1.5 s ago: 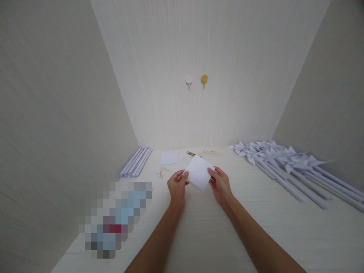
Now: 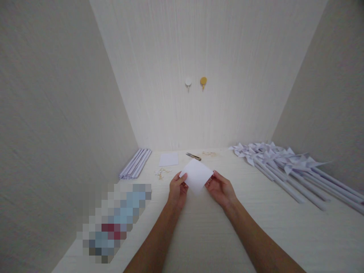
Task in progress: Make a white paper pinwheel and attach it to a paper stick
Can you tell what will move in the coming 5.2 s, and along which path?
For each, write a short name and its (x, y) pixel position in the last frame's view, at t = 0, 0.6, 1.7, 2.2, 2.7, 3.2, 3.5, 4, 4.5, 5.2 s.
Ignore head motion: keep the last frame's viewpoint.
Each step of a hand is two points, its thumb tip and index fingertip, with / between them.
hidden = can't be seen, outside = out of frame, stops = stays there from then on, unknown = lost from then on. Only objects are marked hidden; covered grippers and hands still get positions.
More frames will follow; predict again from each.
white paper square: (196, 175) (196, 175) (201, 177) (202, 177) (202, 177) (198, 176) (201, 172) (192, 172) (189, 173) (196, 181)
right hand: (212, 171)/(215, 173) (206, 169)/(204, 169) (208, 170)/(208, 171) (209, 171)/(208, 169) (209, 171)/(208, 170) (210, 171)/(212, 171) (213, 169)/(214, 169) (206, 171)/(207, 174) (205, 169)/(206, 171) (203, 184)/(200, 170)

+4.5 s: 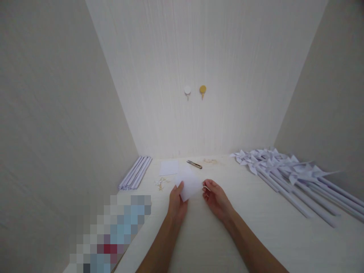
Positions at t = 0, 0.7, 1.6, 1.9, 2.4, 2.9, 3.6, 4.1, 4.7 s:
white paper square: (189, 185) (197, 194) (194, 192) (196, 187) (200, 184) (200, 186) (196, 190) stops
left hand: (184, 182)/(184, 179) (193, 188)/(185, 176) (193, 188)/(191, 179) (190, 182)/(192, 178) (198, 191)/(198, 192) (191, 183)/(186, 175) (196, 186)/(196, 187) (197, 188)/(195, 178) (199, 188)/(193, 178)
right hand: (205, 182)/(207, 183) (204, 198)/(200, 182) (201, 191)/(202, 198) (203, 186)/(207, 194) (206, 180)/(209, 190) (202, 192)/(210, 196) (201, 186)/(207, 192) (202, 187)/(204, 188) (201, 187)/(203, 193)

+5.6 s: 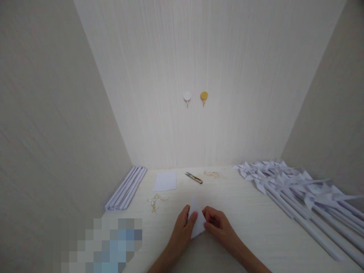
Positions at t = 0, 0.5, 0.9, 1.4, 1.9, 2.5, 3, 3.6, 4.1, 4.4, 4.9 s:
white paper square: (197, 221) (210, 231) (210, 233) (211, 233) (212, 233) (208, 232) (198, 201) (195, 198) stops
left hand: (198, 211)/(199, 215) (210, 228)/(210, 227) (210, 229)/(209, 228) (210, 230)/(209, 229) (211, 232)/(209, 229) (209, 229)/(208, 229) (186, 193)/(185, 200) (182, 189)/(184, 187) stops
right hand: (202, 223)/(211, 225) (208, 208)/(206, 208) (210, 211)/(209, 211) (210, 212)/(212, 214) (211, 209)/(215, 216) (209, 209)/(209, 210) (210, 193)/(210, 193) stops

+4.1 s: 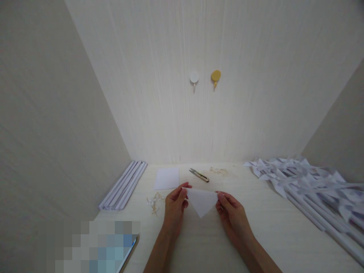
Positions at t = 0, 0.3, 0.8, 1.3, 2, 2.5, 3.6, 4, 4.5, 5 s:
left hand: (187, 188)/(188, 184) (186, 188)/(188, 185) (186, 188)/(189, 186) (186, 188)/(188, 189) (187, 188)/(190, 189) (190, 188)/(195, 186) (195, 190)/(198, 191) (198, 192)/(199, 192) (200, 194)/(198, 193) (201, 194)/(199, 193)
right hand: (218, 194)/(218, 193) (218, 195)/(218, 193) (219, 195)/(219, 194) (217, 196)/(217, 199) (219, 195)/(219, 203) (220, 194)/(220, 200) (211, 196)/(212, 194) stops

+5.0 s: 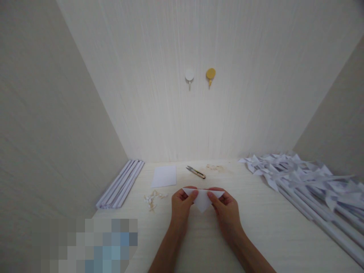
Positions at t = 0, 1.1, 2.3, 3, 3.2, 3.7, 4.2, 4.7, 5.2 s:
left hand: (197, 190)/(196, 189) (197, 191)/(196, 190) (190, 185)/(195, 188) (190, 185)/(194, 189) (190, 185)/(194, 188) (199, 191)/(196, 190) (200, 193)/(195, 190) (201, 193)/(193, 185) (196, 189)/(195, 188)
right hand: (208, 192)/(209, 190) (208, 193)/(210, 192) (216, 188)/(210, 188) (216, 189)/(211, 189) (216, 189)/(211, 189) (208, 193)/(208, 192) stops

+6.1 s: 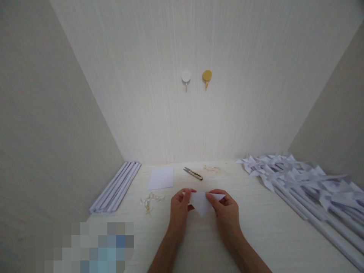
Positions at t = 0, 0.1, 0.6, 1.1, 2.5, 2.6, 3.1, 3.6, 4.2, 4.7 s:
white paper square: (202, 202) (207, 204) (207, 203) (206, 203) (201, 201) (197, 203) (196, 202) (195, 201) (193, 201) (196, 205)
left hand: (189, 190)/(195, 193) (202, 197)/(198, 201) (202, 197)/(199, 203) (201, 198)/(198, 203) (195, 193)/(193, 196) (196, 194)/(192, 193) (191, 190)/(191, 189) (183, 186)/(190, 189) (175, 188)/(184, 184) (188, 188)/(188, 188)

